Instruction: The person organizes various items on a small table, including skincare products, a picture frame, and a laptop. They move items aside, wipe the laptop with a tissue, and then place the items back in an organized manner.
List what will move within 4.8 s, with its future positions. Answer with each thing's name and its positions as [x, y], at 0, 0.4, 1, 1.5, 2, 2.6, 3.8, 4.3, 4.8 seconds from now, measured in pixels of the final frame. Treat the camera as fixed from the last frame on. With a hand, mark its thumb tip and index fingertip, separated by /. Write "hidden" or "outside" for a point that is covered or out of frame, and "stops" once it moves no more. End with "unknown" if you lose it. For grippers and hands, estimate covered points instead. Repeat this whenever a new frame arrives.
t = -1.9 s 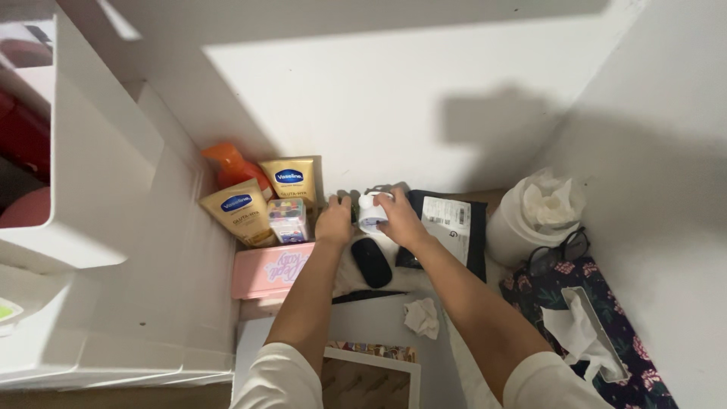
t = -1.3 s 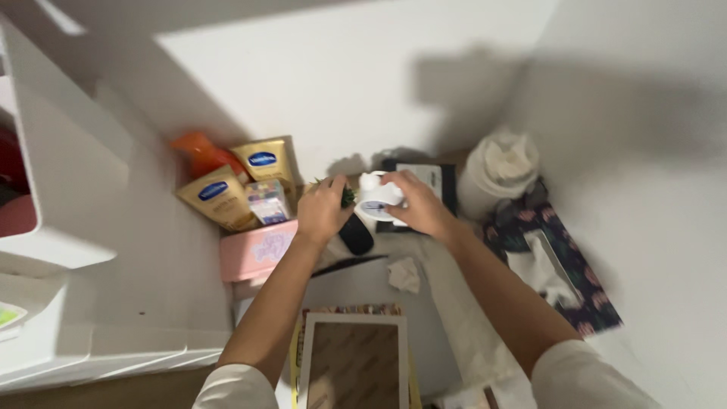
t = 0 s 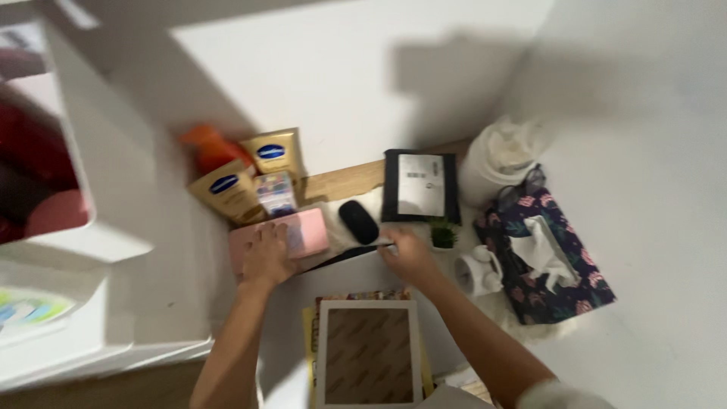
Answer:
pink box: [279, 240] [285, 244] [317, 240] [349, 179] [343, 184] [349, 178] stops
black computer mouse: [358, 222] [358, 222] [358, 222] [358, 222] [358, 222] [360, 212] [483, 323] [489, 329] [489, 329]
white picture frame and books stack: [368, 353] [368, 353] [368, 353] [368, 353] [368, 353] [368, 353] [368, 353] [377, 346] [382, 346]
left hand: [296, 267]/[282, 229] [286, 264]/[277, 219] [323, 265]/[308, 215] [348, 226]/[337, 196] [337, 247]/[332, 239] [320, 261]/[316, 251] [329, 317]/[322, 304] [330, 340]/[316, 341] [340, 338]/[327, 335]
right hand: [379, 249]/[384, 231] [385, 203]/[388, 177] [363, 207]/[372, 191] [370, 170]/[369, 169] [365, 170]/[377, 160] [355, 227]/[371, 192] [472, 326]/[485, 297] [420, 325]/[423, 308] [416, 321]/[418, 308]

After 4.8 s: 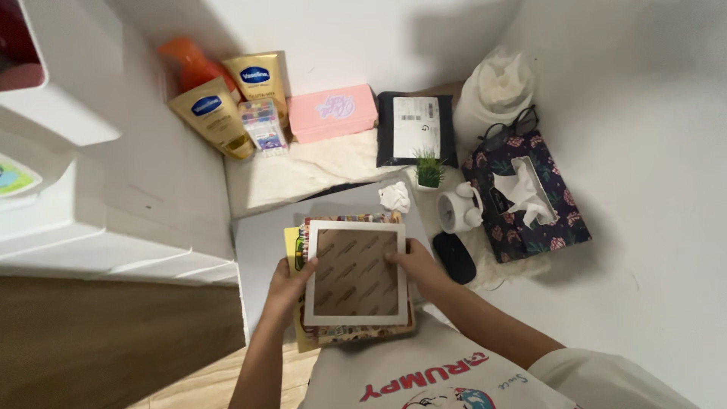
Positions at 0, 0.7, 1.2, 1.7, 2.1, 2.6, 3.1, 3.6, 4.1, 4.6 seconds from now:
black parcel with white label: [416, 128] [416, 128] [416, 128] [416, 128] [416, 128] [416, 129] [419, 87] [539, 157] [526, 194] [526, 190]
white picture frame and books stack: [356, 274] [347, 268] [354, 258] [354, 262] [344, 262] [347, 253] stops
crumpled white tissue: [394, 198] [393, 185] [509, 74] [503, 79] stops
left hand: [315, 261]/[304, 261] [313, 260]/[283, 248] [353, 216]/[338, 189] [329, 226]/[313, 206] [323, 227]/[309, 206] [293, 242]/[281, 222] [323, 224]/[320, 205] [490, 165]/[486, 160] [500, 215]/[468, 181] [348, 203]/[339, 186]
right hand: [390, 254]/[394, 246] [398, 192]/[387, 184] [509, 87]/[501, 88] [495, 94]/[498, 96] [419, 141]/[439, 125] [417, 143]/[427, 142] [431, 105]/[450, 90] [563, 177]/[580, 162] [557, 211]/[570, 191] [434, 238]/[433, 227]

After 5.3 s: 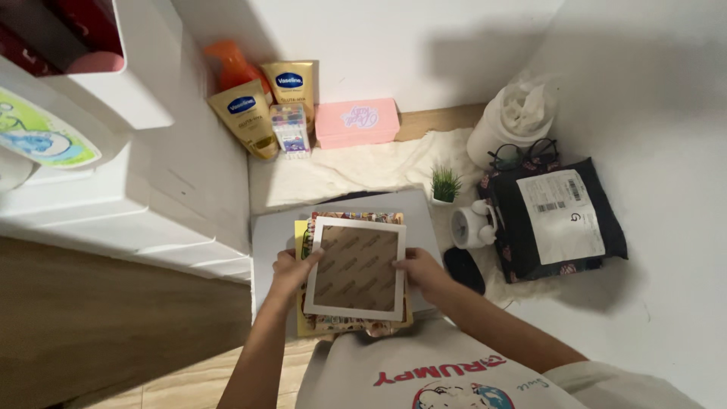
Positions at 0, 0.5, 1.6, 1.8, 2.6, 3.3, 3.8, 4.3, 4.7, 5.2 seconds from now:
black parcel with white label: [558, 218] [558, 218] [558, 218] [558, 218] [558, 218] [558, 218] [543, 204] [545, 214] [471, 165] [360, 61]
white picture frame and books stack: [356, 269] [343, 251] [446, 56] [442, 51] [464, 83] [482, 65] stops
left hand: [322, 253]/[304, 255] [316, 242]/[309, 222] [397, 100]/[385, 80] [409, 90]/[397, 67] [431, 97]/[421, 80] [411, 98]/[410, 84] [485, 195]/[478, 176] [549, 207]/[511, 190] [447, 158]/[435, 145] [347, 78]/[324, 54]
right hand: [395, 263]/[391, 255] [387, 252]/[402, 236] [468, 56]/[454, 30] [466, 53]/[448, 22] [480, 84]/[472, 60] [474, 88]/[467, 64] [576, 194]/[587, 178] [560, 242]/[581, 231] [567, 228]/[586, 211] [537, 227]/[543, 216]

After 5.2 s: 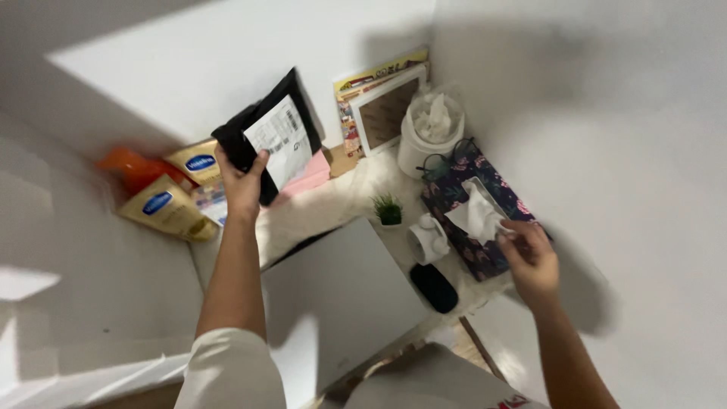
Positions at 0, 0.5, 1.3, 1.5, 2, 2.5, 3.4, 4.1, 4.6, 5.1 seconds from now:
white tissue sheet: [478, 214] [480, 210] [479, 220] [488, 209] [488, 180] [391, 185] [339, 243] [334, 290] [358, 311] [351, 269]
left hand: [265, 155]/[232, 139] [263, 148]/[228, 141] [454, 228]/[474, 207] [479, 211]/[483, 193] [470, 167]/[476, 158] [358, 191]/[345, 171] [288, 287]/[293, 278] [270, 333]/[282, 328] [324, 326]/[316, 315] [294, 336]/[287, 322]
right hand: [501, 240]/[502, 226] [508, 235]/[511, 222] [490, 261]/[491, 211] [504, 220]/[500, 205] [513, 168]/[537, 115] [425, 173]/[419, 164] [383, 220]/[375, 211] [369, 268]/[356, 252] [370, 295]/[355, 279] [346, 308]/[325, 291]

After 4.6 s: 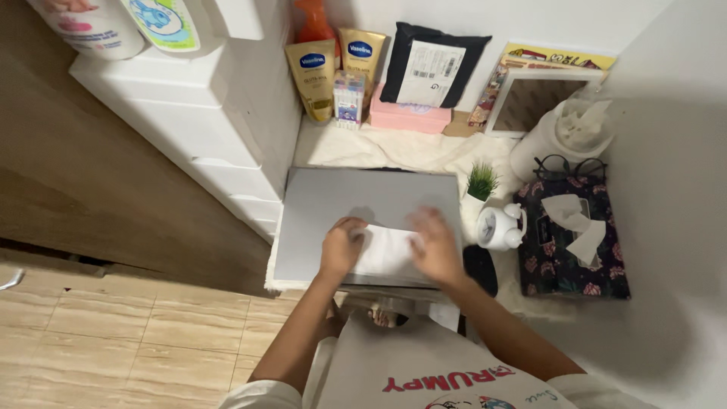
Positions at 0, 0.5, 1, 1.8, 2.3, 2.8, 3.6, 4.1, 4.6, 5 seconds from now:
white tissue sheet: [386, 252] [402, 217] [425, 194] [316, 233] [399, 187] [351, 217] [321, 244] [312, 258] [298, 222] [329, 200]
left hand: [362, 235]/[363, 223] [338, 224]/[341, 211] [288, 225]/[289, 218] [264, 241]/[266, 236] [261, 241]/[264, 237] [270, 230]/[275, 225] [283, 252]/[274, 246] [286, 248]/[283, 239] [270, 212]/[269, 204] [306, 202]/[307, 201]
right hand: [412, 240]/[410, 220] [385, 238]/[379, 215] [397, 205]/[426, 183] [280, 256]/[283, 217] [372, 215]/[379, 179] [327, 259]/[332, 214] [329, 265]/[330, 233] [319, 250]/[315, 228] [313, 223]/[307, 214] [340, 204]/[337, 195]

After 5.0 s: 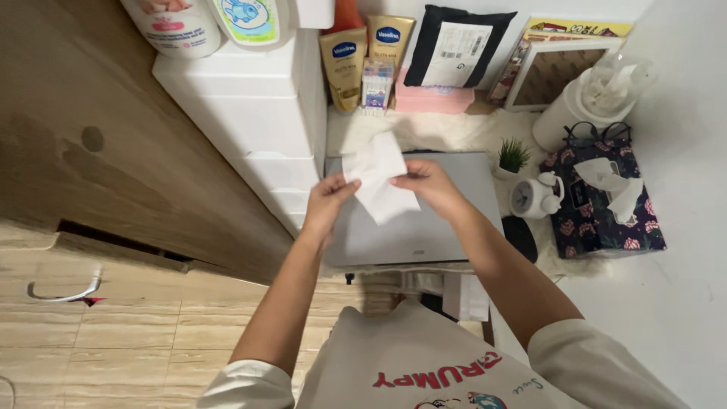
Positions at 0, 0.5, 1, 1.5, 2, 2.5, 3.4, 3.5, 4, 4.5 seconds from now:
white tissue sheet: [381, 178] [384, 223] [404, 202] [382, 211] [445, 249] [446, 250] [456, 242] [445, 242] [454, 241] [466, 241]
left hand: [359, 182]/[358, 182] [370, 235]/[354, 218] [344, 229]/[338, 218] [326, 246]/[326, 239] [334, 252]/[327, 237] stops
right hand: [393, 181]/[387, 174] [408, 238]/[413, 211] [407, 223]/[399, 206] [382, 234]/[378, 218] [453, 275]/[444, 252] [433, 272]/[437, 251] [445, 251]/[451, 253] [440, 253]/[446, 253] [446, 252]/[452, 253] [458, 251]/[461, 253]

